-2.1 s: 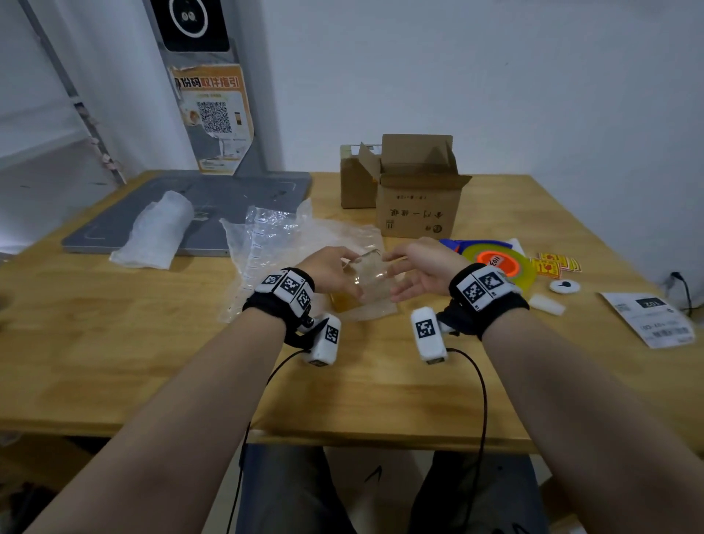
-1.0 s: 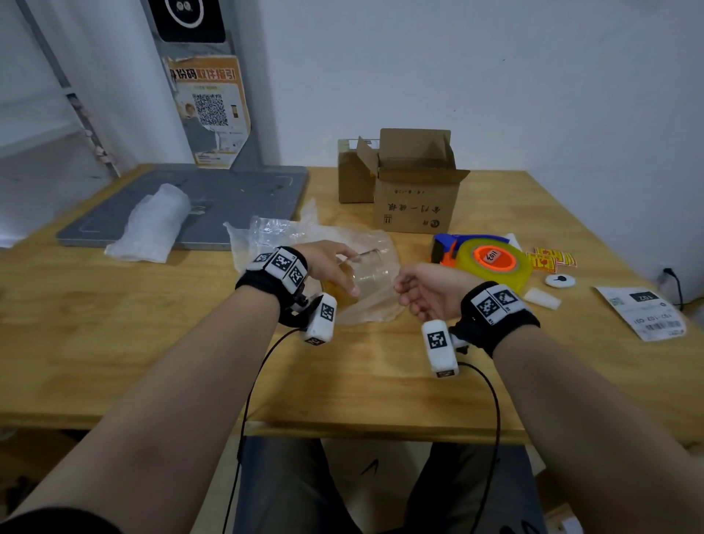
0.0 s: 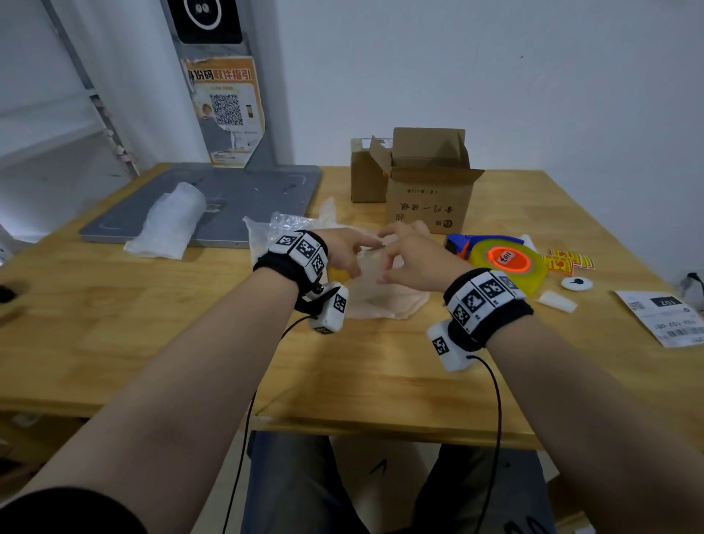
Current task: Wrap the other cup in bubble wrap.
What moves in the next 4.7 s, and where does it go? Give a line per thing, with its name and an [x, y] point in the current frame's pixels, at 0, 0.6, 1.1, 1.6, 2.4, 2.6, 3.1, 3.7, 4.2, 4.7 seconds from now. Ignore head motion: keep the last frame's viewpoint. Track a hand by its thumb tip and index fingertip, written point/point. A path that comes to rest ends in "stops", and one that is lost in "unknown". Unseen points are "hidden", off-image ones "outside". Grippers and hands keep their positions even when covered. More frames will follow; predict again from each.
clear glass cup: [368, 268] [370, 267] [361, 254] [367, 251] [371, 262] [375, 265] [377, 265] [364, 236] [380, 229] [388, 224]
clear shiny bubble wrap sheet: [352, 270] [365, 268] [359, 256] [365, 253] [372, 261] [376, 265] [378, 263] [363, 215] [380, 202] [391, 203]
left hand: [359, 276]/[377, 241] [365, 263]/[372, 250] [354, 241]/[348, 222] [361, 278]/[352, 248] [354, 250]/[355, 254] [370, 242]/[361, 260] [381, 239]/[367, 257] [372, 234]/[370, 221] [398, 232]/[392, 202] [405, 249]/[398, 218]
right hand: [376, 283]/[387, 284] [375, 252]/[382, 245] [368, 270]/[365, 237] [371, 266]/[367, 229] [363, 238]/[376, 260] [371, 240]/[378, 260] [378, 240]/[384, 255] [383, 240]/[378, 218] [385, 198]/[397, 177] [387, 173]/[391, 161]

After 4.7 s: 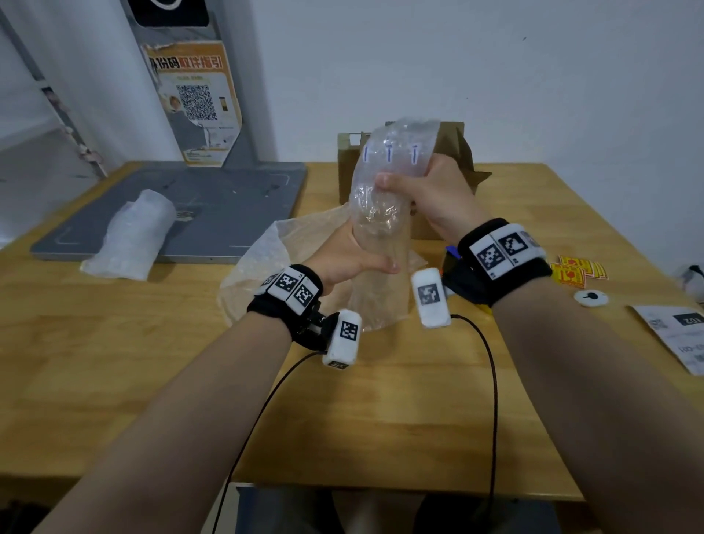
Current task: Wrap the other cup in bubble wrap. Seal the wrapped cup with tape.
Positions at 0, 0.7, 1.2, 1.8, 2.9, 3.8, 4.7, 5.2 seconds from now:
clear glass cup: [381, 240] [371, 274] [368, 271] [361, 233] [365, 217] [377, 226] [395, 264] [387, 266]
clear shiny bubble wrap sheet: [383, 215] [373, 267] [368, 266] [355, 227] [362, 215] [372, 222] [393, 258] [384, 259]
blue and orange tape dispenser with yellow tape roll: [458, 262] [458, 262] [458, 262] [458, 262] [458, 262] [458, 262] [506, 282] [508, 243]
left hand: [401, 270]/[391, 231] [389, 270]/[383, 247] [389, 237]/[366, 240] [353, 207]/[340, 214] [355, 194]/[353, 221] [373, 206]/[368, 224] [406, 243]/[384, 251] [395, 237]/[376, 251]
right hand: [378, 184]/[382, 168] [392, 259]/[379, 254] [395, 276]/[364, 262] [372, 259]/[387, 218] [403, 219]/[400, 208] [388, 250]/[380, 241] [516, 271]/[526, 266] [507, 252]/[525, 230]

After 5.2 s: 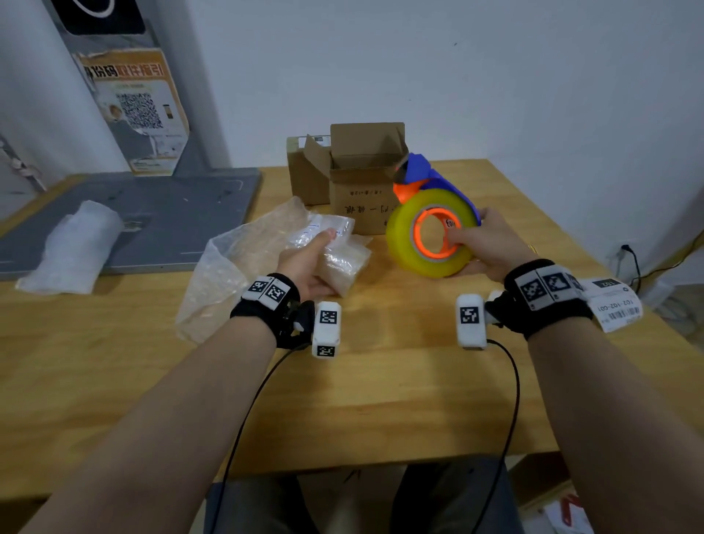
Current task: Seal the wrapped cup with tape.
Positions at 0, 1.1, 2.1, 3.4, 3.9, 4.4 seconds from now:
clear glass cup: [339, 261] [354, 271] stops
clear shiny bubble wrap sheet: [337, 255] [354, 270] stops
blue and orange tape dispenser with yellow tape roll: [433, 228] [375, 225] [357, 221] [380, 212] [443, 215] [457, 243]
left hand: [340, 232]/[325, 247] [331, 247]/[301, 239] [305, 227]/[307, 243] [323, 246]/[313, 252] [319, 244]/[321, 250] [333, 249]/[322, 236]
right hand: [442, 239]/[458, 218] [389, 211]/[390, 171] [372, 208]/[372, 166] [405, 200]/[395, 166] [473, 208]/[459, 172] [484, 238]/[473, 204]

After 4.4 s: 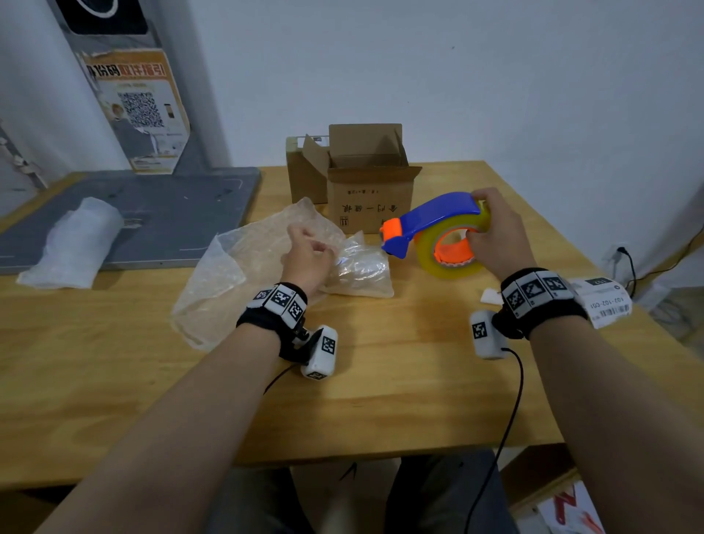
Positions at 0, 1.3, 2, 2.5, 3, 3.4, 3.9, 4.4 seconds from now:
clear glass cup: [357, 269] [346, 234] [324, 217] [308, 216] [276, 216] [302, 202] [314, 223] [298, 245]
clear shiny bubble wrap sheet: [357, 268] [346, 232] [323, 214] [306, 213] [274, 215] [302, 200] [315, 219] [298, 240]
blue and orange tape dispenser with yellow tape roll: [450, 240] [460, 228] [420, 230] [381, 224] [393, 249] [386, 245] [385, 236] [360, 239]
left hand: [330, 246]/[319, 234] [356, 263]/[336, 215] [344, 209]/[321, 216] [321, 198]/[300, 221] [275, 198]/[284, 235] [279, 187]/[291, 223] [291, 241]/[310, 256] [284, 248]/[269, 227]
right hand: [477, 236]/[467, 203] [479, 226]/[470, 180] [437, 235]/[433, 189] [394, 230]/[390, 180] [405, 253]/[397, 203] [399, 249]/[392, 197] [394, 232]/[388, 186] [368, 233]/[359, 190]

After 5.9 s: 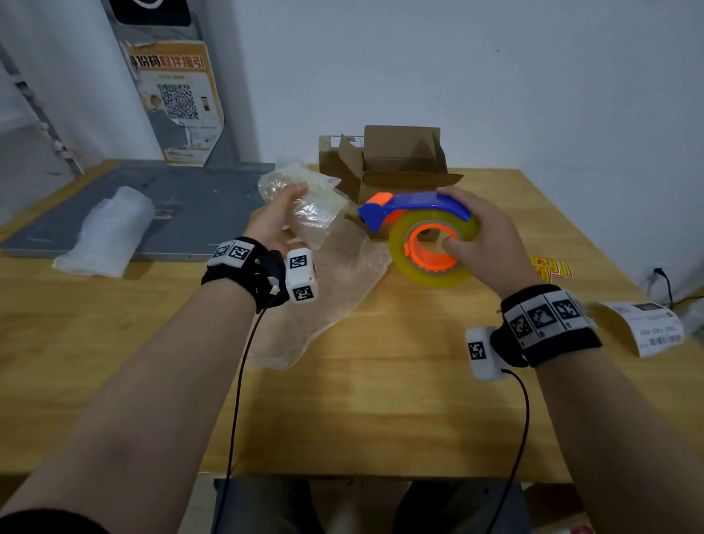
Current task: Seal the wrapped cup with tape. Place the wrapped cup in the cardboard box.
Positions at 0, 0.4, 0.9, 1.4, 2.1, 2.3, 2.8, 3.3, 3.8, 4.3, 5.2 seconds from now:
clear glass cup: [308, 206] [328, 214] [311, 216] [286, 164] [360, 213] [367, 222] [372, 232] [366, 240] [358, 189] [390, 109] [400, 185]
clear shiny bubble wrap sheet: [305, 203] [327, 213] [307, 214] [282, 161] [359, 210] [365, 218] [370, 228] [365, 236] [355, 186] [391, 104] [400, 182]
blue and orange tape dispenser with yellow tape roll: [430, 241] [413, 239] [420, 242] [438, 280] [459, 266] stops
left hand: [311, 187]/[302, 204] [316, 199]/[337, 199] [336, 202]/[316, 229] [318, 152]/[303, 176] [381, 210]/[365, 209] [392, 216]/[361, 220] [385, 226]/[367, 228] [371, 219]/[362, 234] [376, 184]/[366, 191] [366, 69]/[379, 95] [382, 186]/[382, 168]
right hand: [449, 244]/[438, 192] [428, 239]/[423, 189] [435, 239]/[428, 189] [437, 262]/[421, 231] [457, 261]/[486, 261] [454, 256]/[493, 252] [435, 204]/[436, 205] [369, 245]/[366, 213] [367, 201]/[382, 174] [381, 121]/[411, 79] [414, 188]/[404, 172]

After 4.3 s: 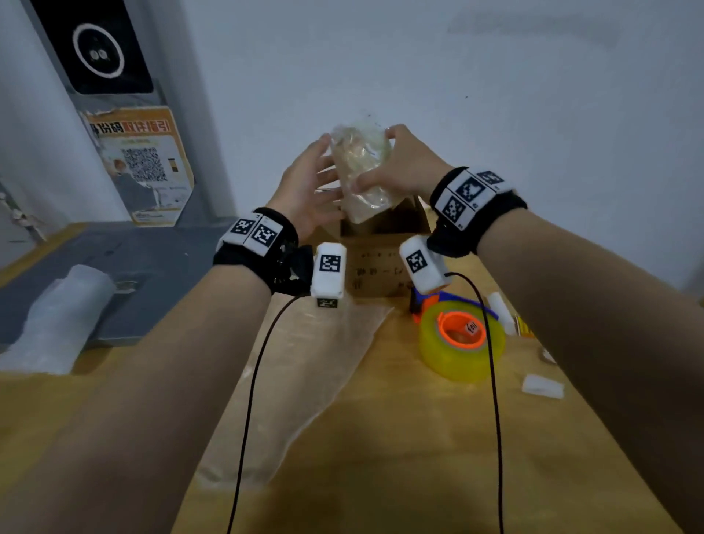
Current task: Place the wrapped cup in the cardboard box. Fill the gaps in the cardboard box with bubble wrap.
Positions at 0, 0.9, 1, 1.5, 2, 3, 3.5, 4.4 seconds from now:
clear glass cup: [363, 173] [381, 240] [383, 244] hidden hidden hidden hidden hidden
clear shiny bubble wrap sheet: [363, 170] [381, 238] [383, 243] [393, 240] stops
translucent whitish bubble wrap sheet: [295, 369] [295, 369] [295, 369] [295, 369] [291, 354] [325, 379] [349, 323] [369, 241]
left hand: [332, 138]/[349, 161] [361, 246]/[360, 226] [362, 248]/[363, 227] [344, 228]/[355, 217] [303, 339]/[296, 341] [239, 367]/[260, 353] [257, 298]/[251, 305] [354, 220]/[361, 219]
right hand: [353, 187]/[382, 140] [396, 243]/[385, 226] [399, 240]/[388, 232] [389, 203]/[381, 202] [344, 333]/[338, 339] [384, 315]/[371, 314] [426, 268]/[424, 268] [355, 246]/[364, 232]

